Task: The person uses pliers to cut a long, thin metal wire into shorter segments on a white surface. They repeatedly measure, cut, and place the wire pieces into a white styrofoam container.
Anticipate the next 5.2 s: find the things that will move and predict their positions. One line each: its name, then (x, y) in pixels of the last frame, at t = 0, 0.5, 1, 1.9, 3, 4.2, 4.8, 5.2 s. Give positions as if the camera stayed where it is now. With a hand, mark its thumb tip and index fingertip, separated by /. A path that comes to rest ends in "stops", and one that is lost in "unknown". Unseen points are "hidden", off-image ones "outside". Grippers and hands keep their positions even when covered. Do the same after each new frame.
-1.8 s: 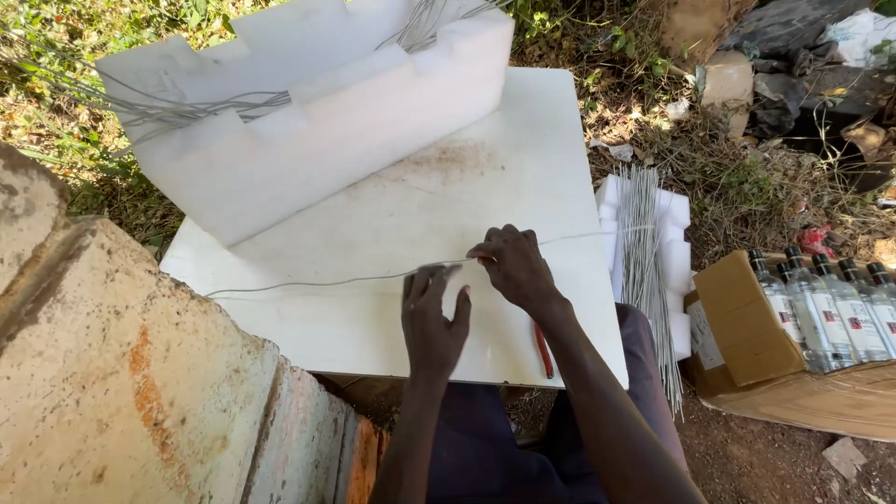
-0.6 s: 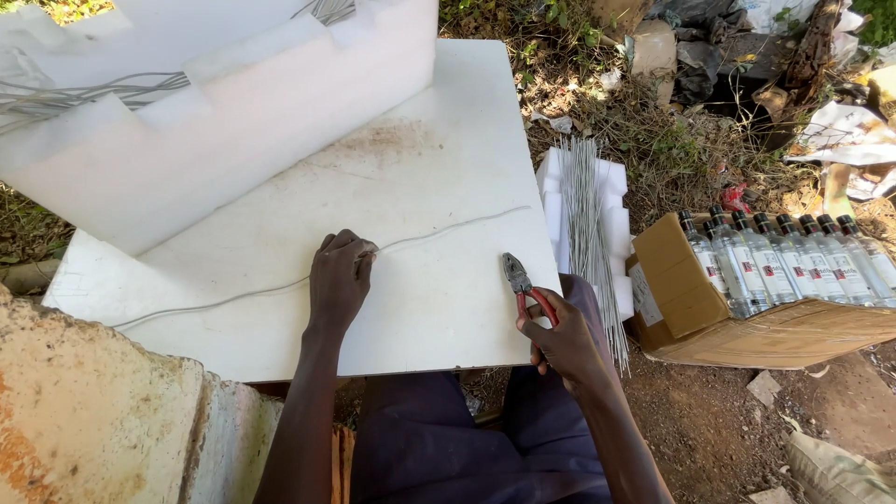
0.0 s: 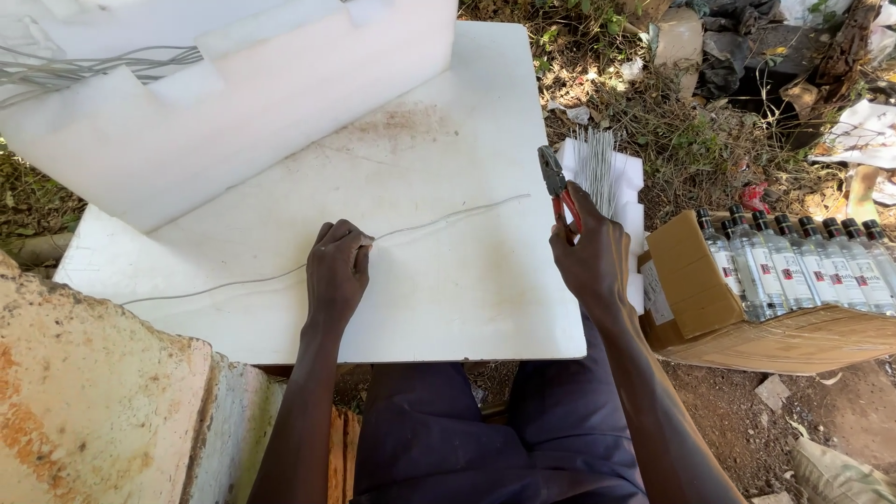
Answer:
red-handled pliers: (560, 192) (546, 205) (556, 223) (549, 216) (555, 252) (499, 207) (528, 217) (517, 216)
left hand: (366, 248)/(371, 246) (365, 248)/(369, 248) (366, 248)/(370, 248) (375, 246)/(380, 248) (376, 253)/(381, 247) (378, 246)/(384, 249) (377, 237)/(383, 238) (380, 235)/(383, 243)
right hand: (562, 228)/(569, 188) (548, 235)/(553, 199) (554, 252)/(563, 216) (549, 249)/(555, 212) (545, 281)/(562, 251) (506, 244)/(505, 198) (531, 255)/(538, 213) (523, 249)/(524, 210)

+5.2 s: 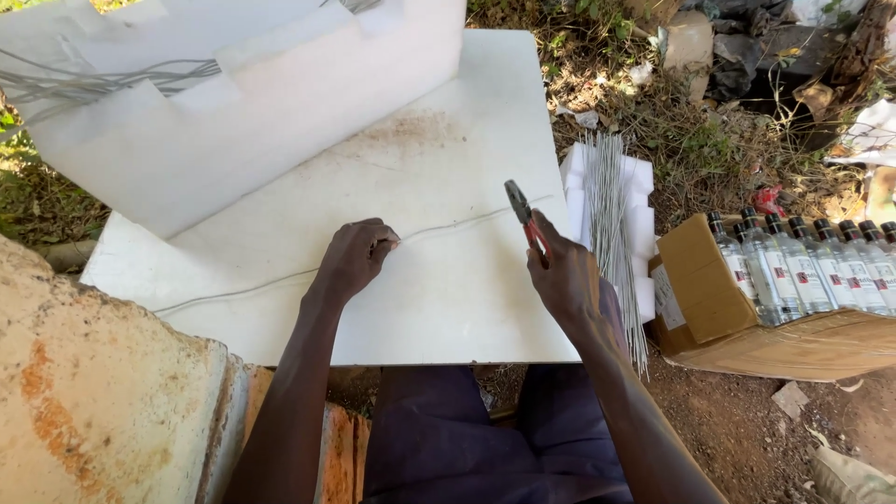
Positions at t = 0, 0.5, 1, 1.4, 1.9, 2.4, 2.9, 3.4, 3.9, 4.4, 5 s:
long thin metal wire: (364, 252) (365, 252) (368, 246) (370, 241) (371, 244) (372, 252) (371, 252) (388, 248) (389, 249) (391, 242) (391, 241)
red-handled pliers: (526, 221) (533, 238) (544, 229) (523, 218) (530, 217) (544, 218) (541, 245) (523, 230) (506, 239) (506, 224) (511, 238)
right hand: (533, 254)/(534, 215) (539, 267)/(538, 231) (546, 261)/(554, 227) (533, 248)/(527, 212) (531, 247)/(536, 211) (547, 252)/(557, 214) (549, 275)/(547, 239) (526, 266)/(532, 228) (514, 271)/(511, 235) (516, 258)/(513, 216) (514, 270)/(519, 233)

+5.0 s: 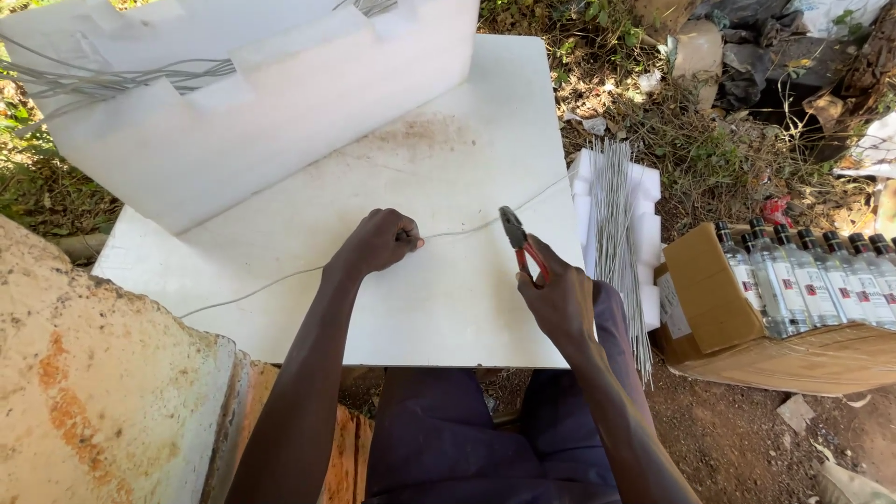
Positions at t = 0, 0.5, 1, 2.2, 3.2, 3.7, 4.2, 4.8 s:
red-handled pliers: (521, 244) (544, 258) (544, 259) (504, 236) (549, 221) (569, 230) (583, 216) (553, 270)
left hand: (413, 248)/(417, 246) (411, 246)/(417, 248) (408, 241)/(411, 251) (412, 239)/(415, 244) (409, 242)/(416, 250) (403, 244)/(412, 251) (402, 248)/(406, 243) (392, 258)/(393, 236)
right hand: (524, 276)/(529, 238) (539, 291)/(554, 257) (538, 292)/(554, 257) (515, 268)/(510, 229) (559, 250)/(555, 216) (567, 259)/(575, 228) (588, 246)/(590, 217) (553, 300)/(569, 274)

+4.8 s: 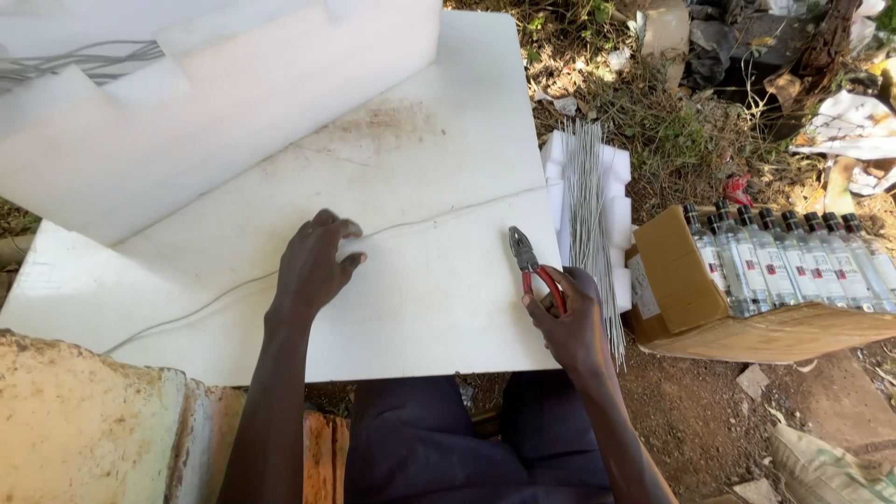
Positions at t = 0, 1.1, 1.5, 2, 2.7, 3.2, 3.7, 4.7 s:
long thin metal wire: (358, 238) (376, 252) (387, 247) (394, 248) (415, 244) (413, 244) (410, 241) (393, 246)
red-handled pliers: (529, 266) (533, 249) (506, 227) (516, 239) (531, 258) (522, 243) (506, 245) (515, 255)
left hand: (358, 259)/(358, 236) (364, 254)/(370, 263) (379, 252)/(382, 260) (382, 254)/(388, 257) (401, 247)/(404, 256) (399, 245)/(402, 257) (399, 239)/(400, 250) (377, 256)/(379, 259)
right hand: (530, 298)/(545, 269) (528, 289)/(543, 250) (516, 264)/(512, 229) (525, 275)/(525, 235) (535, 297)/(546, 257) (527, 283)/(530, 239) (514, 280)/(512, 240) (515, 290)/(529, 255)

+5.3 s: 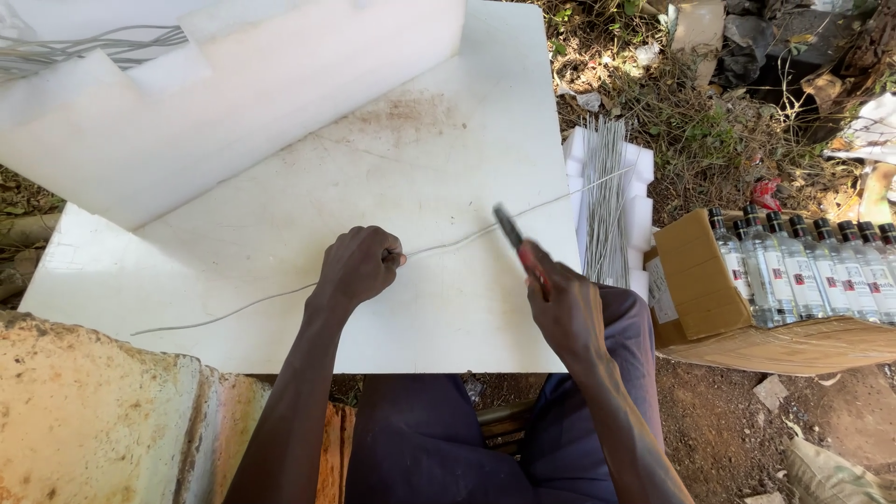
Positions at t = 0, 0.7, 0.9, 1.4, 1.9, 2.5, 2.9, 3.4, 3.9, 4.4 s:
long thin metal wire: (409, 255) (414, 252) (421, 250) (433, 261) (432, 256) (471, 264) stops
red-handled pliers: (521, 248) (539, 260) (558, 256) (577, 252) (573, 266) (546, 287) (547, 291) (534, 274) (538, 268) (547, 285)
left hand: (388, 260)/(386, 275) (388, 261)/(394, 270) (397, 261)/(408, 261) (410, 270)/(418, 272) (411, 264)/(413, 274) (447, 271)/(453, 271) (454, 265)/(458, 266) stops
right hand: (532, 279)/(527, 244) (541, 298)/(560, 256) (554, 297)/(576, 258) (570, 290)/(594, 256) (567, 299)/(585, 263) (545, 327)/(562, 288) (545, 329)/(561, 291) (537, 305)/(540, 268) (542, 304)/(545, 263) (544, 320)/(564, 287)

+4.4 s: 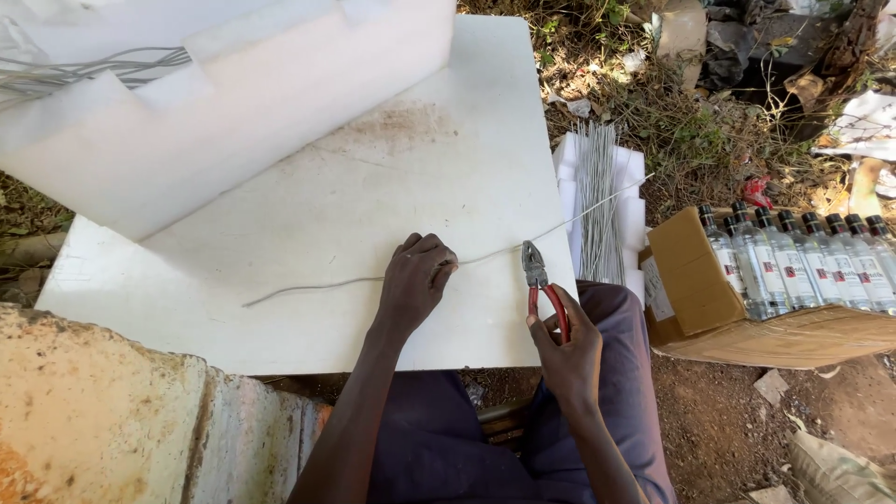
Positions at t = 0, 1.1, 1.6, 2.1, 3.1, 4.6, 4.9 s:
red-handled pliers: (539, 284) (541, 263) (544, 268) (513, 283) (528, 253) (546, 266) (540, 269)
left hand: (452, 267)/(454, 269) (445, 260)/(443, 265) (445, 259)/(444, 261) (447, 259)/(447, 260) (387, 270)/(394, 276) (422, 279)/(424, 282) (420, 276)/(421, 279)
right hand: (537, 318)/(555, 285) (547, 297)/(549, 258) (542, 304)/(558, 268) (513, 322)/(528, 285) (529, 291)/(535, 250) (546, 306)/(565, 267) (540, 309)/(559, 270)

